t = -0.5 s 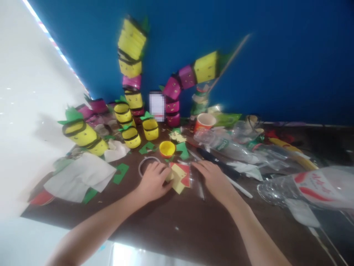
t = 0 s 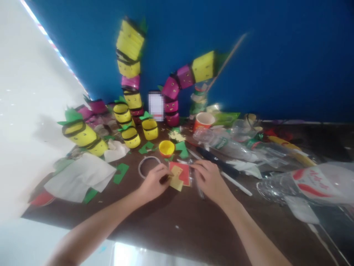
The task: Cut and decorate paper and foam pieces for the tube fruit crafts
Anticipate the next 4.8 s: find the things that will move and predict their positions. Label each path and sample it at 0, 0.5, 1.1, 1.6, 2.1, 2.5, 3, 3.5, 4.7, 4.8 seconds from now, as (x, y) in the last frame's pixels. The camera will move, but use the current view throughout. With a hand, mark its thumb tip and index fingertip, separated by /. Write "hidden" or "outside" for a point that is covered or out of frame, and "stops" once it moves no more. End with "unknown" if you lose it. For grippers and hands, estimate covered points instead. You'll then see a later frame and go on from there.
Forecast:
pale yellow paper sheet: (176, 178) (178, 177) (178, 178) (176, 174) (176, 175) (176, 175) (175, 177) (172, 173) (163, 168) (165, 169)
black-handled scissors: (196, 157) (196, 157) (196, 157) (196, 157) (196, 157) (196, 157) (196, 157) (203, 162) (189, 178) (189, 181)
left hand: (170, 178)/(174, 177) (174, 179)/(173, 176) (171, 176)/(173, 173) (169, 175)/(172, 172) (168, 175)/(172, 178) (167, 175)/(172, 175) (168, 177)/(173, 176) (166, 173)/(169, 168) (162, 169)/(161, 161) (163, 169)/(162, 162)
right hand: (197, 170)/(190, 167) (187, 174)/(187, 177) (189, 173)/(188, 177) (187, 177)/(185, 179) (188, 176)/(185, 176) (187, 177)/(185, 179) (187, 177)/(184, 180) (208, 167)/(208, 165) (190, 183)/(184, 181) (187, 188)/(182, 185)

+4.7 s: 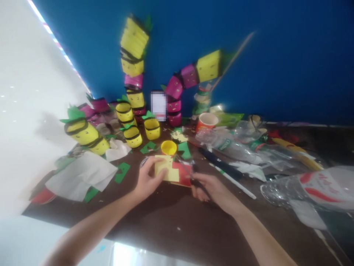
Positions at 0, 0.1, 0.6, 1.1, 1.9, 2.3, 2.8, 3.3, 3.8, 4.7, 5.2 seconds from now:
pale yellow paper sheet: (165, 168) (167, 169) (171, 176) (171, 175) (170, 175) (170, 174) (169, 174) (170, 173) (169, 173) (168, 171) (168, 171)
black-handled scissors: (192, 180) (192, 183) (187, 185) (185, 182) stops
left hand: (164, 169)/(163, 161) (166, 170)/(165, 162) (170, 176)/(170, 167) (170, 175)/(169, 167) (169, 175)/(168, 164) (169, 174)/(164, 161) (169, 174)/(164, 161) (169, 174)/(164, 161) (169, 173)/(164, 162) (167, 171)/(163, 161) (165, 169)/(161, 159)
right hand: (193, 184)/(187, 182) (190, 190)/(185, 186) (187, 191)/(179, 189) (187, 190)/(178, 189) (185, 192)/(177, 188) (186, 193)/(178, 190) (185, 193)/(179, 192) (185, 192)/(179, 191) (185, 193)/(178, 191) (186, 197)/(178, 190) (187, 196)/(177, 186)

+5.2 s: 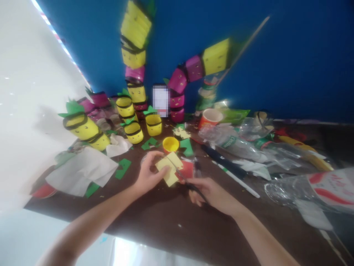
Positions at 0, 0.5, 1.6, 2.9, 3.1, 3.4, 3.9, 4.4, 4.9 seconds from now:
pale yellow paper sheet: (169, 168) (170, 165) (174, 162) (176, 164) (176, 163) (176, 163) (176, 160) (177, 162) (177, 165)

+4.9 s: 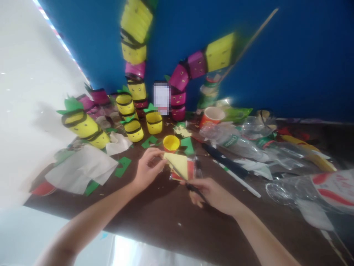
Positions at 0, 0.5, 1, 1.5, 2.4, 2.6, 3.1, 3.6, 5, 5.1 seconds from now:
left hand: (165, 160)/(165, 154) (168, 163)/(173, 159) (163, 161)/(163, 150) (169, 163)/(168, 168) (170, 163)/(168, 169) (171, 164)/(169, 169) (170, 164)/(168, 169) (169, 165)/(167, 169) stops

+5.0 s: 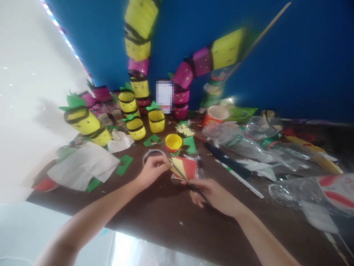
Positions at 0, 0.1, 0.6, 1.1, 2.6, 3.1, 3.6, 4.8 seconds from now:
pale yellow paper sheet: (178, 168) (178, 168) (179, 168) (178, 167) (188, 182) (182, 176) stops
black-handled scissors: (187, 183) (187, 182) (188, 184) (189, 183) (206, 156) (209, 157) (213, 156) (211, 159)
thin roll of tape: (154, 161) (154, 161) (154, 161) (154, 161) (154, 161) (156, 160) (157, 151) (182, 174)
left hand: (171, 165)/(168, 170) (171, 165)/(168, 170) (171, 164)/(168, 170) (171, 164)/(167, 170) (175, 169)/(180, 165) (158, 170)/(158, 167) (162, 161)/(161, 160) (183, 192)/(187, 186)
right hand: (190, 193)/(179, 183) (191, 194)/(180, 184) (191, 193)/(181, 185) (191, 192)/(181, 184) (207, 165)/(210, 153) (213, 167)/(213, 158) (218, 167)/(213, 165) (196, 185)/(193, 185)

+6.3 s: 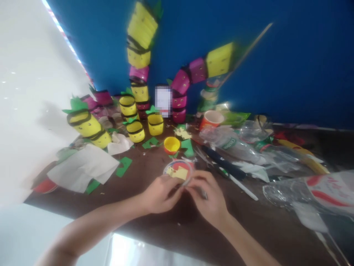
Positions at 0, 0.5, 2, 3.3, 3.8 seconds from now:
thin roll of tape: (178, 174) (177, 171) (151, 161) (154, 164) (154, 164)
left hand: (181, 189)/(184, 187) (179, 188)/(183, 184) (161, 171)/(160, 166) (180, 175)/(182, 183) (180, 177)/(181, 183)
right hand: (190, 185)/(189, 187) (190, 186)/(186, 185) (187, 173)/(184, 161) (189, 175)/(184, 177) (186, 175)/(181, 178)

